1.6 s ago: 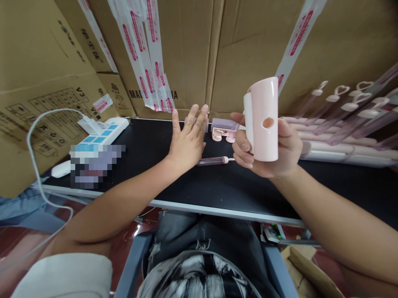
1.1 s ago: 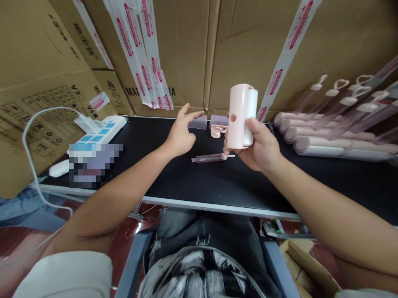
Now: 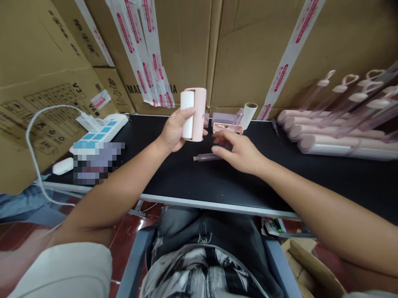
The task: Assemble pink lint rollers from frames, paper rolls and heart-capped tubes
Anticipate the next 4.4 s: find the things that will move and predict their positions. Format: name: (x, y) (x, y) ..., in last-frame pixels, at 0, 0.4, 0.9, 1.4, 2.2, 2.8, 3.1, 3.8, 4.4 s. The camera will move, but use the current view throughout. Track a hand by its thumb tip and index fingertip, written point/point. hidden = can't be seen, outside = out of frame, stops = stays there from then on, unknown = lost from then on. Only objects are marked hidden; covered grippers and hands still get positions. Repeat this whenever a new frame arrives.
pink roller head with white paper roll: (193, 114) (186, 113) (193, 124) (195, 126) (196, 130) (194, 129) (196, 127) (205, 119) (205, 119)
purple handle tube with heart cap: (208, 157) (211, 140) (214, 136) (213, 138) (212, 141) (214, 140) (214, 138) (218, 132) (218, 132)
translucent purple roller cover: (206, 120) (206, 120) (206, 120) hidden hidden hidden hidden (194, 106) (197, 107)
left hand: (198, 102)/(203, 114) (195, 109)/(192, 113) (201, 123)/(200, 120) (206, 131)/(201, 120) (208, 140)/(207, 133) (195, 117)/(196, 111) unknown
right hand: (211, 149)/(211, 141) (215, 146)/(210, 148) (220, 139)/(210, 138) (218, 140)/(211, 137) (215, 144)/(211, 145) (214, 145)/(212, 145) (216, 143)/(213, 144) (220, 138)/(216, 138) (219, 139)/(217, 138)

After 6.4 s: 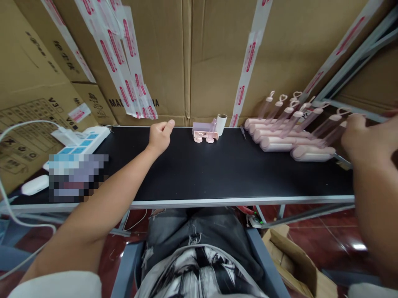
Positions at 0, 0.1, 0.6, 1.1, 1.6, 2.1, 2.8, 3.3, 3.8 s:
translucent purple handle tube: (214, 124) (214, 124) (202, 129) (189, 134) (186, 139) (188, 144) (189, 144) (185, 134) (182, 139)
left hand: (172, 119)/(166, 134) (170, 119)/(170, 126) (181, 137)/(183, 119) (193, 140)/(194, 132) (192, 143)/(187, 143) (195, 149)/(190, 148) (194, 149)/(190, 148) (187, 141)/(183, 130) (189, 143)/(188, 138)

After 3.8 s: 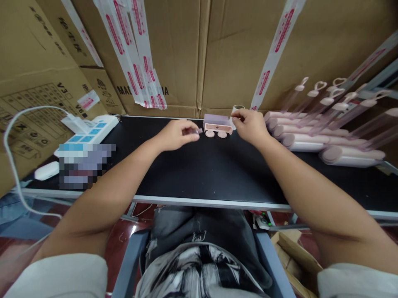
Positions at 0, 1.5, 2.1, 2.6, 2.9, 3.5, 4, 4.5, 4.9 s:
translucent purple handle tube: (192, 131) (187, 148) stops
white paper roll: (237, 114) (195, 118) (185, 123) (200, 136) (198, 135) (190, 128) (186, 123) (193, 122) (199, 122)
round pink end cap: (210, 133) (209, 132) (215, 136) (210, 128) (208, 126) (190, 111) (182, 107) hidden hidden
round pink end cap: (222, 134) (222, 134) (222, 134) (222, 134) (222, 134) (222, 134) (217, 141) (211, 127) (210, 124)
left hand: (199, 136)/(197, 131) (187, 110)/(181, 109) (185, 107)/(182, 108) (214, 145)/(211, 131) (213, 139)/(210, 129) (195, 112)/(190, 112) (186, 103)/(181, 110) (184, 99)/(184, 115) (191, 102)/(198, 119)
right hand: (233, 119)/(227, 118) (213, 137)/(207, 129) (210, 141)/(210, 139) (208, 134)/(218, 139) (209, 137)/(210, 126) (228, 131)/(220, 127) (212, 146)/(211, 141) (210, 134)/(217, 140) (206, 134)/(209, 134)

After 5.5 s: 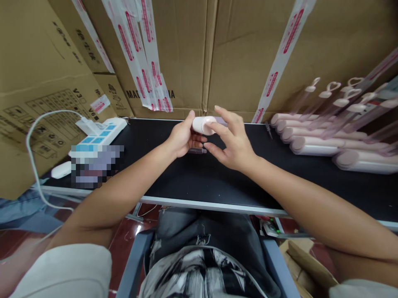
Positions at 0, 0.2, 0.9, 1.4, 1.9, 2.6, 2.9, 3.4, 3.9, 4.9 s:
translucent purple handle tube: (195, 151) (195, 151) (195, 151) (195, 151) hidden hidden hidden hidden hidden (203, 140)
white paper roll: (203, 125) (200, 121) (185, 117) (191, 122) (208, 133) (211, 142) (207, 140) (205, 143) (206, 146) (183, 126)
round pink end cap: hidden hidden (178, 104) (187, 108) (206, 117) hidden hidden hidden hidden hidden
round pink end cap: (209, 126) (206, 122) (192, 131) (194, 138) (210, 151) hidden hidden hidden hidden hidden
pink roller frame: hidden hidden (223, 130) (228, 134) (225, 153) (222, 152) (218, 151) (216, 151) (217, 149) (194, 127)
left hand: (193, 108)/(205, 123) (191, 101)/(204, 116) (197, 111)/(179, 103) (198, 111)/(191, 108) (219, 125)/(208, 118) (225, 137)/(219, 126) (220, 139)/(215, 125) (216, 144)/(211, 128) (214, 154)/(218, 121) (195, 122)/(191, 106)
right hand: (207, 145)/(205, 124) (208, 143)/(199, 127) (233, 141)/(235, 131) (239, 120)/(237, 121) (226, 128)/(229, 127) (224, 128)/(227, 128) (220, 127)/(216, 129) (214, 127)/(211, 130) (218, 133)/(214, 124) (206, 143)/(207, 141)

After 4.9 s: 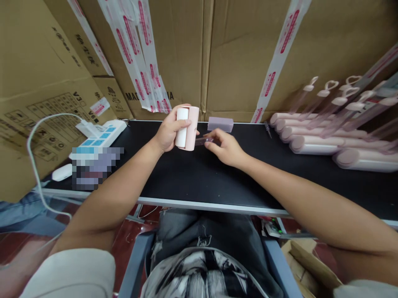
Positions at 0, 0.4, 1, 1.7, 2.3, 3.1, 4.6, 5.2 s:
translucent purple handle tube: (202, 141) (211, 175) (231, 128) (230, 140) (229, 144) (190, 124) (199, 142) (219, 147)
pink heart-loop cap: (176, 150) (176, 150) (271, 112) (269, 144) (264, 150) hidden hidden hidden
white paper roll: (182, 127) (189, 132) (183, 128) (190, 133) (191, 135) (202, 106) (217, 141) (232, 170)
pink roller frame: (192, 128) (198, 133) (193, 130) (201, 135) (202, 137) (202, 114) (209, 141) (232, 165)
translucent purple roller cover: (220, 124) (220, 124) (220, 124) (220, 124) (220, 124) (220, 125) (219, 140) (231, 172)
left hand: (194, 123)/(190, 107) (200, 127)/(193, 116) (194, 122)/(192, 112) (202, 124)/(200, 115) (206, 129)/(201, 115) (199, 125)/(195, 127) (204, 149)/(201, 147) (216, 158)/(228, 150)
right hand: (205, 143)/(206, 142) (200, 158)/(202, 153) (241, 119)/(249, 119) (216, 147)/(214, 135) (213, 148)/(210, 138) (222, 131)/(220, 114) (211, 149)/(209, 123) (225, 153)/(227, 149)

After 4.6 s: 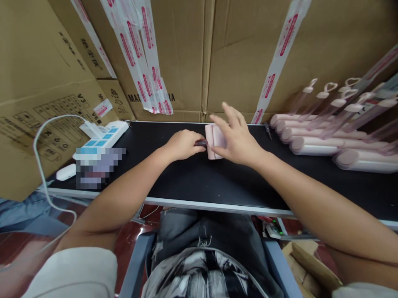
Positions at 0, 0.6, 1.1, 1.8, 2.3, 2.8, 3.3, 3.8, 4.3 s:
translucent purple handle tube: (200, 143) (220, 148) (333, 138) (345, 134) (345, 134) (345, 134) (345, 134) (345, 134) (292, 134)
pink heart-loop cap: hidden hidden (357, 119) (369, 117) (369, 117) (369, 117) (369, 117) hidden hidden
white paper roll: (218, 142) (232, 171) (303, 162) (325, 162) (325, 162) (325, 162) (325, 162) (325, 162) (264, 152)
pink roller frame: (210, 142) (232, 166) (302, 156) (323, 154) (323, 154) (323, 154) (323, 154) (323, 154) (262, 144)
translucent purple roller cover: (220, 141) (231, 173) (303, 165) (325, 164) (325, 164) (325, 164) (325, 164) (325, 164) (264, 153)
left hand: (204, 150)/(202, 148) (216, 158)/(229, 150) (206, 139)/(210, 132) (171, 109)/(172, 106) (172, 107)/(172, 106) (162, 100)/(188, 106) (166, 96)/(204, 92) (208, 157)/(206, 140) (215, 161)/(217, 141)
right hand: (212, 150)/(210, 125) (225, 153)/(228, 150) (316, 151)/(320, 152) (275, 159)/(274, 150) (263, 157)/(261, 154) (193, 187)/(179, 170) (222, 117)/(231, 99) (341, 124)/(366, 110) (271, 120)/(278, 127)

